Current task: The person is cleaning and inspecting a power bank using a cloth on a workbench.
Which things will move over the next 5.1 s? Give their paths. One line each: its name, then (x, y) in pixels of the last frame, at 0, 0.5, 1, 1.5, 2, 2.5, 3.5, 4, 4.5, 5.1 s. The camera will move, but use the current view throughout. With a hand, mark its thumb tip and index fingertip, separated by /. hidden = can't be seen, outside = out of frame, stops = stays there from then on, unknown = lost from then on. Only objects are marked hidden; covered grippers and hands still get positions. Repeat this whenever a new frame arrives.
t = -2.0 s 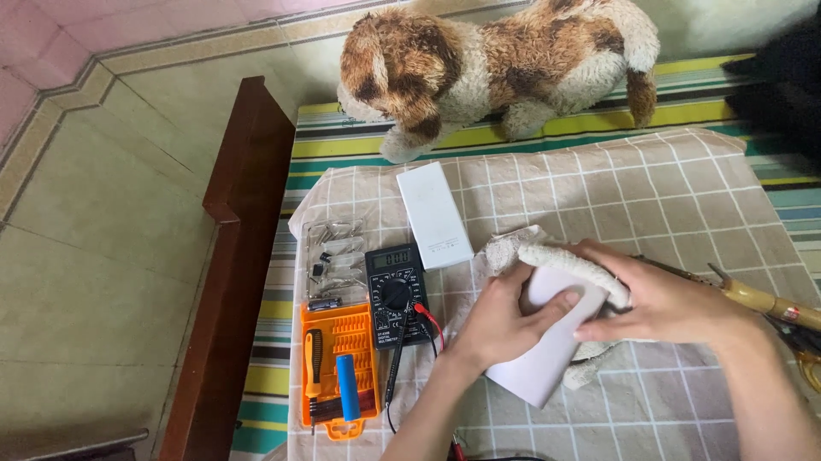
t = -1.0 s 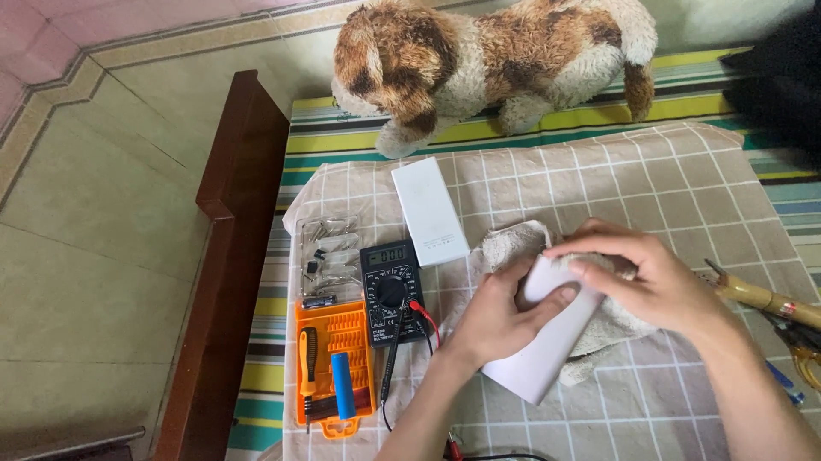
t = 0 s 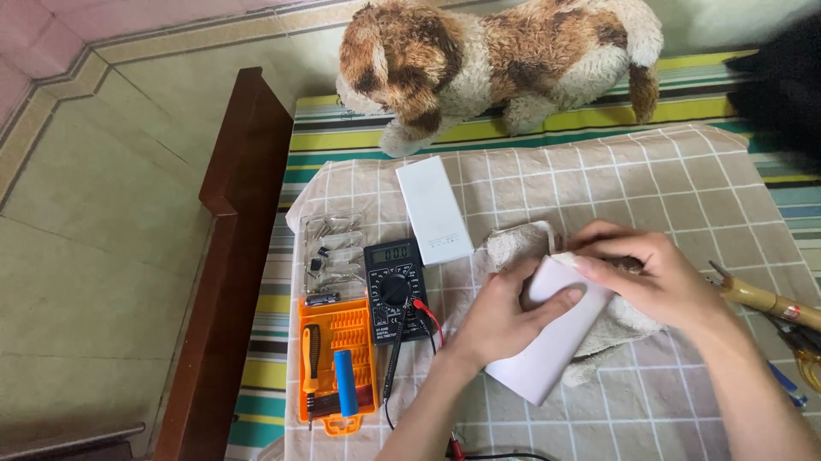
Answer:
off-white cleaning cloth: (607, 305) (574, 268) (563, 263) (589, 262) (567, 263) (577, 269) (575, 263) (597, 289) (594, 301) (602, 293)
left hand: (577, 295)/(559, 283) (578, 291)/(552, 284) (581, 291)/(554, 280) (577, 294)/(553, 290) (576, 295)/(556, 282) (583, 290)/(552, 288) (575, 283)/(546, 283) (559, 271)/(540, 273) (563, 276)/(540, 275) (567, 279)/(547, 277)
right hand: (577, 267)/(557, 261) (579, 235)/(586, 268) (617, 229)/(604, 271) (620, 218)/(590, 226) (582, 241)/(561, 251) (615, 227)/(594, 277) (594, 223)/(567, 250) (626, 214)/(580, 234) (576, 236)/(546, 243) (615, 212)/(587, 248)

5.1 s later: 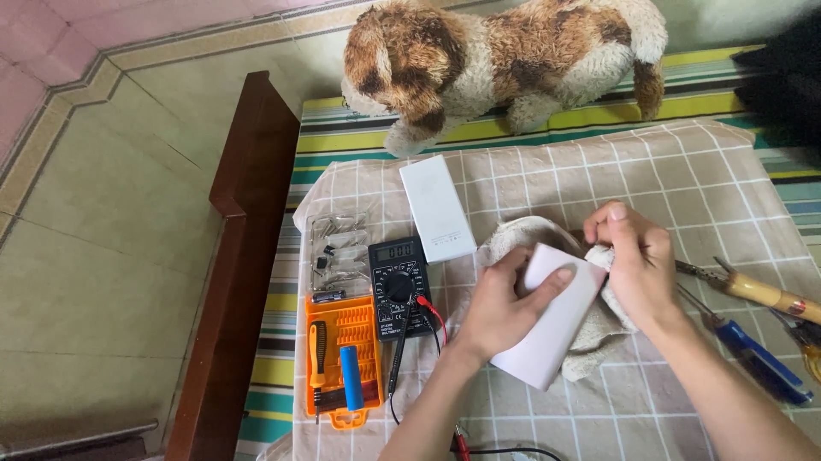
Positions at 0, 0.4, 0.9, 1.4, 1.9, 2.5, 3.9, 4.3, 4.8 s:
off-white cleaning cloth: (603, 288) (601, 272) (593, 280) (604, 300) (590, 271) (587, 260) (608, 300) (604, 303) (601, 303)
right hand: (616, 207)/(589, 244) (629, 212)/(595, 252) (581, 237)/(561, 238) (571, 247)/(565, 255) (598, 223)/(587, 259) (603, 219)/(571, 222) (574, 256)/(577, 247) (565, 253)/(557, 261) (584, 267)/(579, 265)

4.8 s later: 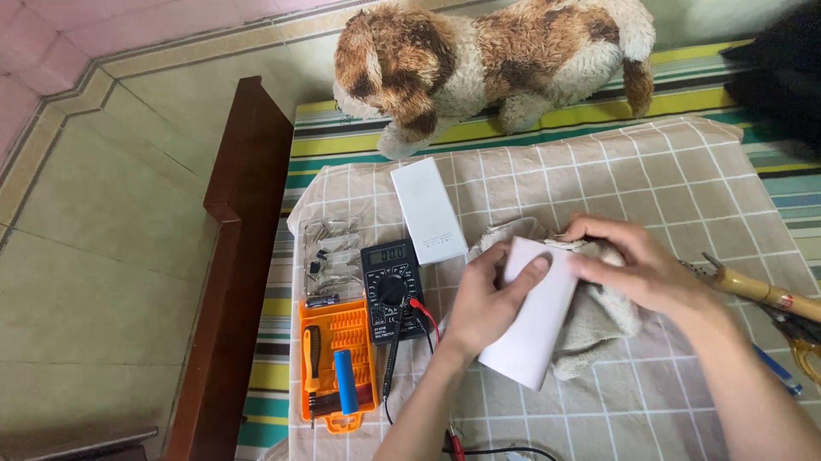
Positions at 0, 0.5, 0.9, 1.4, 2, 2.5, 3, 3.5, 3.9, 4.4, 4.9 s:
pale pink power bank: (530, 312) (534, 319) (531, 315) (531, 316) (539, 346) (524, 298) (532, 323) (508, 284) (490, 317) (527, 343) (519, 339)
off-white cleaning cloth: (590, 301) (589, 307) (597, 304) (595, 303) (588, 298) (581, 298) (546, 275) (573, 274) (555, 282) (549, 282) (553, 293)
left hand: (546, 267)/(538, 263) (554, 274)/(543, 244) (547, 267)/(538, 267) (549, 269)/(538, 270) (572, 321)/(567, 307) (520, 233)/(515, 242) (553, 324)/(525, 313) (537, 301)/(525, 256) (532, 316)/(487, 262) (554, 361)/(524, 295) (554, 367)/(511, 305)
right hand: (572, 266)/(568, 264) (564, 297)/(536, 253) (587, 294)/(563, 260) (587, 289)/(589, 263) (611, 355)/(623, 311) (551, 231)/(550, 244) (557, 231)/(556, 248) (604, 257)/(594, 255) (598, 267)/(582, 257) (576, 344)/(549, 312) (548, 353)/(595, 377)

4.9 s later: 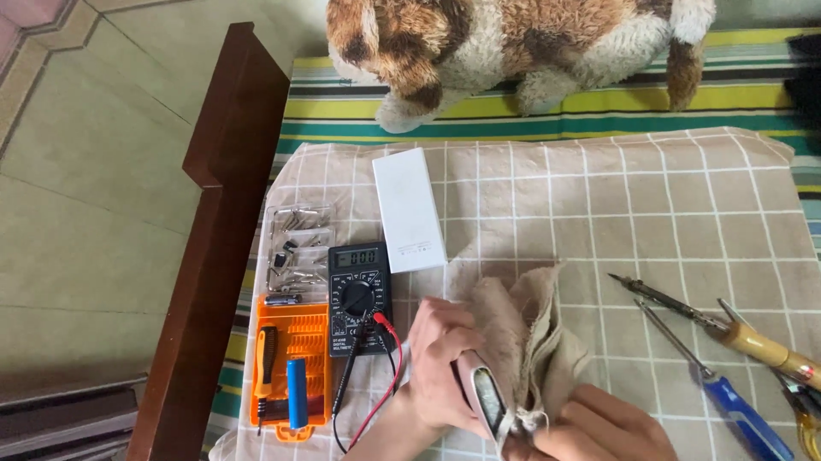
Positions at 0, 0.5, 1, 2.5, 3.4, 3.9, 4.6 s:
pale pink power bank: (480, 391) (465, 412) (507, 379) (461, 372) (500, 380) (485, 405) (427, 376)
off-white cleaning cloth: (526, 346) (527, 354) (553, 392) (520, 367) (532, 371) (538, 365) (520, 361)
left hand: (512, 436)/(479, 345) (487, 425)/(473, 358) (522, 409)/(522, 317) (479, 435)/(477, 311) (519, 394)/(500, 313) (499, 400)/(487, 340) (466, 338)/(440, 330)
right hand: (507, 420)/(556, 459) outside (558, 382)/(589, 371) (523, 425)/(524, 454) (560, 383)/(551, 396) (554, 362)/(551, 377) (759, 373)/(757, 341)

